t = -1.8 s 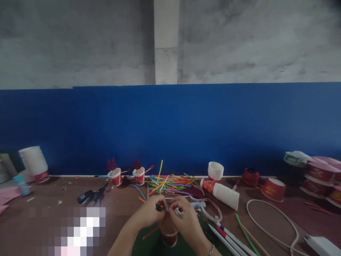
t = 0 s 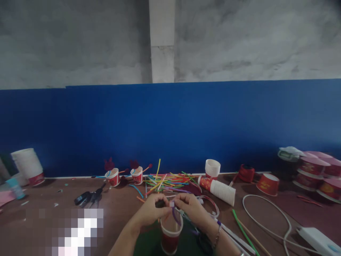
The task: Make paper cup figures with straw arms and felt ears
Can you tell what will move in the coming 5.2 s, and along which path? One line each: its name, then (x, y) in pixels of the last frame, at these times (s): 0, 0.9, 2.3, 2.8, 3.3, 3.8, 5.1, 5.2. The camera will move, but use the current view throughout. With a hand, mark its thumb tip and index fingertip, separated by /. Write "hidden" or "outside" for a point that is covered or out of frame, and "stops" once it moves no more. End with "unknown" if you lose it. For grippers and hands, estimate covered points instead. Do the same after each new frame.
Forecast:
red paper cup with straw arms: (170, 235) (175, 222) (177, 222) (177, 222) (176, 226) (176, 225) (176, 231) (175, 231)
left hand: (171, 212)/(168, 210) (168, 203)/(172, 206) (171, 208)/(175, 211) (171, 207)/(175, 210) (172, 206)/(175, 209) stops
right hand: (173, 200)/(174, 206) (178, 202)/(174, 207) (180, 206)/(177, 212) (180, 205)/(178, 211) (180, 204)/(178, 209) stops

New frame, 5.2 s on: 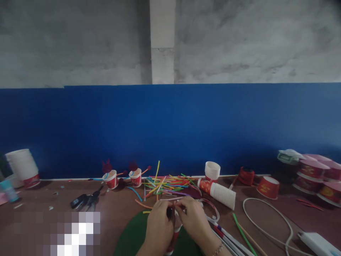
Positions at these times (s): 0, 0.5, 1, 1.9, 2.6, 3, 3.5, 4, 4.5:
left hand: (171, 209)/(175, 211) (172, 211)/(176, 213) (170, 206)/(173, 206) (172, 206)/(174, 207) (172, 207)/(175, 207) (172, 205)/(173, 206) (178, 216)/(175, 192) unknown
right hand: (179, 206)/(175, 211) (180, 207)/(175, 210) (179, 202)/(176, 208) (178, 204)/(176, 208) (179, 205)/(176, 208) (185, 194)/(185, 199) (179, 209)/(170, 208) (188, 197)/(183, 197) (185, 193)/(185, 188)

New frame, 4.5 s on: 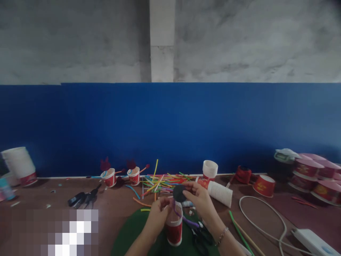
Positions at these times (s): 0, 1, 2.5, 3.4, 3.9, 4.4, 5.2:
red paper cup with straw arms: (174, 228) (174, 228) (171, 226) (170, 198) (175, 209) (174, 208) (174, 212)
dark green felt circle: (180, 193) (172, 196) (166, 196) (184, 177) (187, 187) (187, 186) (185, 203)
left hand: (176, 202)/(174, 205) (175, 202)/(175, 198) (171, 198)/(171, 200) (178, 211)/(168, 191) (181, 229)/(178, 198) (182, 228)/(177, 195) (179, 219)/(171, 196)
right hand: (182, 191)/(182, 186) (174, 197)/(179, 197) (169, 226)/(167, 210) (172, 196)/(176, 187) (175, 200)/(181, 209) (178, 199)/(177, 204) (179, 204)/(172, 197)

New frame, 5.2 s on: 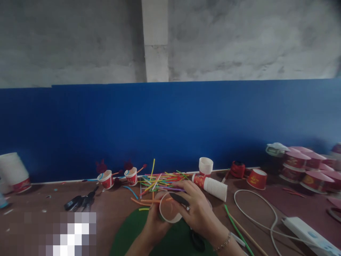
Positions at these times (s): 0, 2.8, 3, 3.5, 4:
red paper cup with straw arms: (170, 209) (137, 217) stops
dark green felt circle: (180, 199) (133, 204) stops
small dark green felt ear: hidden hidden (172, 234) (171, 219) hidden
left hand: (175, 216)/(168, 194) outside/(158, 233) (160, 242)/(163, 221) (149, 225)/(151, 209) (183, 219)/(185, 220)
right hand: (175, 201)/(168, 194) (178, 235)/(172, 237) (180, 234)/(172, 236) (180, 217)/(173, 220) (199, 206)/(199, 208)

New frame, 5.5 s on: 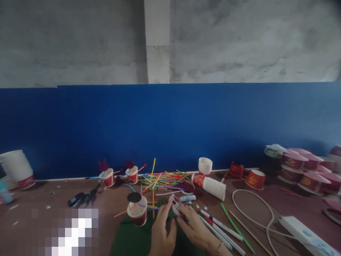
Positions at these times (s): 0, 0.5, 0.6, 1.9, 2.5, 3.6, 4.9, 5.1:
left hand: (171, 221)/(173, 202) (175, 217)/(177, 213) (175, 216)/(177, 215) (167, 205)/(170, 198) (169, 206)/(173, 198) (169, 208)/(169, 213) stops
right hand: (179, 217)/(175, 216) (179, 213)/(174, 218) (178, 213)/(175, 219) (180, 207)/(180, 212) (174, 218)/(175, 223) (179, 208)/(178, 212) (182, 211)/(182, 221) (184, 212)/(179, 207)

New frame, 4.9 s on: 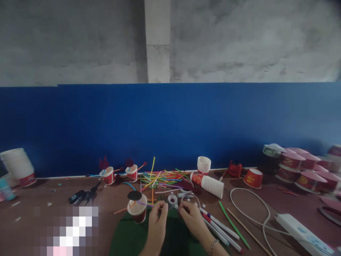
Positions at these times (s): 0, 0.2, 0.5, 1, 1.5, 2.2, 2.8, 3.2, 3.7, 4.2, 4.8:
red paper cup with straw arms: (138, 209) (138, 209) (138, 209) (140, 220) (157, 229) (157, 230) (158, 235) (138, 240) (137, 240) (137, 241) (131, 236)
dark green felt circle: (135, 196) (135, 196) (135, 196) (140, 192) (158, 200) (159, 202) (159, 202) (145, 209) (143, 208) hidden hidden
small dark green felt ear: hidden hidden (167, 207) (150, 181) (156, 187) (156, 188) (156, 188) hidden hidden hidden hidden
left hand: (167, 203)/(168, 210) (169, 203)/(169, 210) (166, 205)/(167, 209) (139, 191)/(138, 198) (154, 198)/(151, 206) (156, 198)/(152, 206) (155, 197)/(151, 207) (143, 204)/(142, 208) (140, 203)/(140, 195) (142, 198)/(143, 192) (126, 244)/(122, 214)
right hand: (180, 208)/(180, 218) (183, 209)/(177, 204) (172, 207)/(169, 207) (153, 181)/(153, 181) (158, 187)/(158, 186) (158, 189)/(159, 189) (160, 182)/(157, 182) (172, 197)/(173, 205) (177, 202)/(172, 198) (182, 211)/(177, 214) (180, 209)/(170, 204)

